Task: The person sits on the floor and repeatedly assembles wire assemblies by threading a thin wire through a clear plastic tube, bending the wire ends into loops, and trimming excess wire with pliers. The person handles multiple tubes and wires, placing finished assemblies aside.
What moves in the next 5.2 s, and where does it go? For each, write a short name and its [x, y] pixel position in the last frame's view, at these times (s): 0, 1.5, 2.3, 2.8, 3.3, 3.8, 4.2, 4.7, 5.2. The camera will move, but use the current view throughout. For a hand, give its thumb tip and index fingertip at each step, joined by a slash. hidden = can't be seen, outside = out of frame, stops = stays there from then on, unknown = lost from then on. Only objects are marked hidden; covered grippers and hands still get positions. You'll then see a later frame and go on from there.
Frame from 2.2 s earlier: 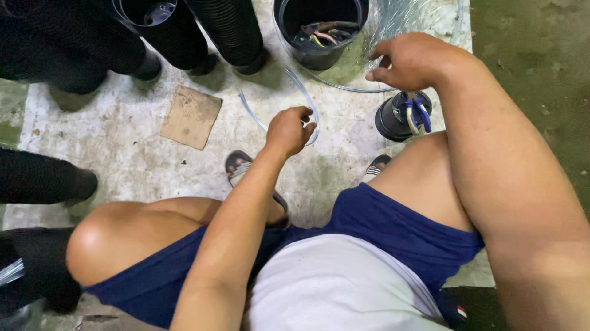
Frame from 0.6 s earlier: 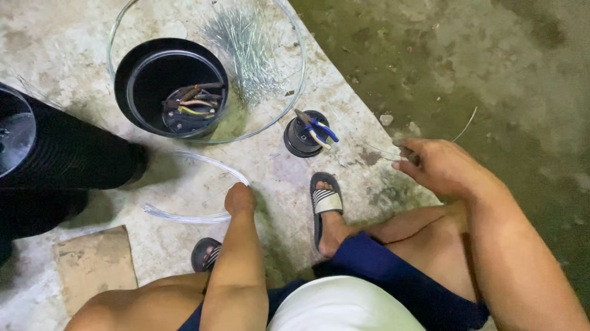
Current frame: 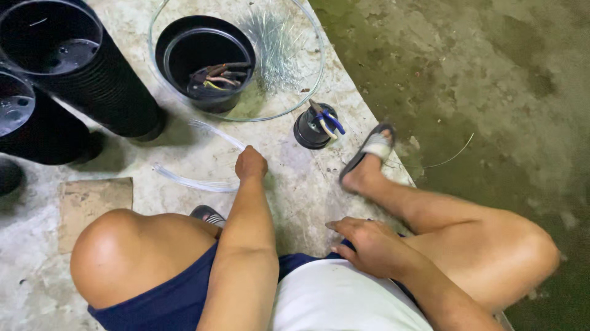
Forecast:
long thin metal wire: hidden [325, 149] [254, 140] [252, 152] [263, 130] [264, 130] [240, 159] [247, 169] [268, 159]
left hand: [255, 159]/[254, 156] [241, 158]/[238, 126] [219, 131]/[228, 123] [241, 128]/[248, 122] [259, 136]/[264, 132] [261, 137]/[266, 133] [222, 126]/[233, 123] [218, 129]/[229, 127] [205, 128]/[217, 126]
right hand: [335, 250]/[330, 227] [325, 133]/[319, 123] [298, 160]/[292, 150] [273, 195]/[264, 191] [268, 123]/[270, 103] [269, 126]/[268, 114] [257, 180]/[251, 162] [256, 176]/[254, 174] [300, 168]/[300, 164]

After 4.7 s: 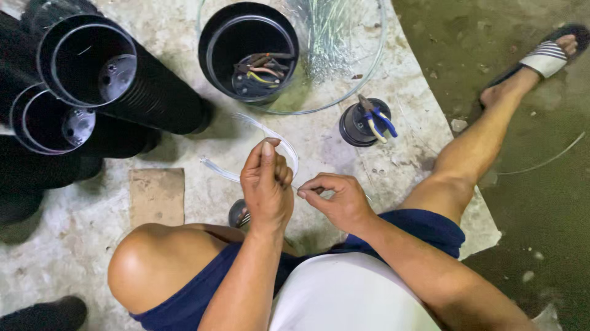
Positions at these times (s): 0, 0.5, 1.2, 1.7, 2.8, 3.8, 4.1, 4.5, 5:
long thin metal wire: [295, 188] [319, 187] [341, 192] [338, 191] [358, 194] [353, 190] [349, 186] [360, 184] [352, 165]
left hand: [268, 148]/[279, 144] [254, 151]/[266, 147] [231, 157]/[239, 154] [230, 156]/[241, 154] [355, 193]/[356, 191] [349, 193]/[349, 193] [345, 190]/[337, 195] [358, 190]/[355, 200] [352, 180]/[346, 180]
right hand: [303, 194]/[302, 190] [353, 195]/[353, 191] [396, 204]/[404, 199] [396, 207]/[400, 203] [362, 198]/[359, 199] [361, 194]/[357, 194] [357, 192]/[356, 190] [365, 182]/[359, 175] [369, 172]/[361, 176]

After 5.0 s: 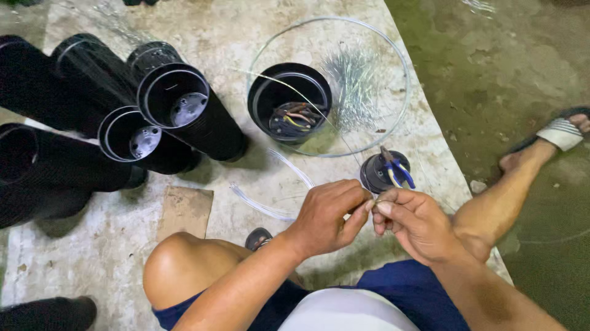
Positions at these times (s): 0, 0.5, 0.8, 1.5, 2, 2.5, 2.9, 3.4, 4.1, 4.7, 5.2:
long thin metal wire: [371, 195] [376, 207] [375, 205] [379, 212] [378, 213] [374, 216] [385, 207] [407, 213] [307, 146] [286, 141] [304, 148]
short straight wire piece: hidden hidden hidden hidden hidden hidden hidden hidden hidden [360, 116] [453, 159]
left hand: [370, 205]/[364, 204] [372, 207]/[366, 210] [376, 202]/[371, 215] [371, 218]/[376, 206] [371, 215]/[365, 223] [371, 217]/[367, 226] [374, 209]/[382, 196] [393, 221]/[397, 221] [301, 153]/[310, 151] [288, 149]/[291, 140] [304, 152]/[310, 148]
right hand: [386, 206]/[378, 209] [383, 214]/[380, 213] [384, 219]/[382, 207] [391, 217]/[387, 220] [383, 220]/[385, 216] [383, 229]/[383, 220] [395, 209]/[397, 210] [416, 207]/[430, 220] [353, 137]/[353, 128] [360, 122]/[359, 122] [495, 157]/[492, 157]

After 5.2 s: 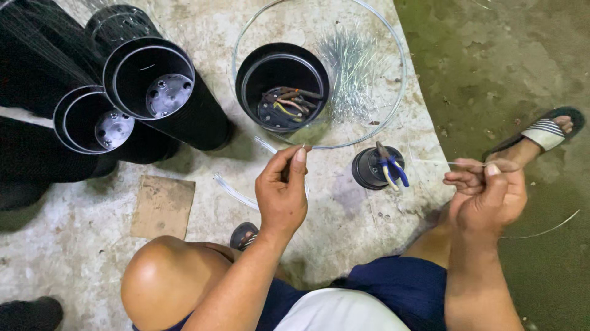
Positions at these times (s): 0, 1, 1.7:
long thin metal wire: [303, 148] [354, 198] [332, 205]
short straight wire piece: [452, 164] [372, 195] [379, 186]
left hand: [303, 154]/[309, 148] [358, 197]/[363, 200] [353, 203]/[366, 191]
right hand: [494, 165]/[491, 164] [385, 191]/[378, 182] [391, 183]/[388, 184]

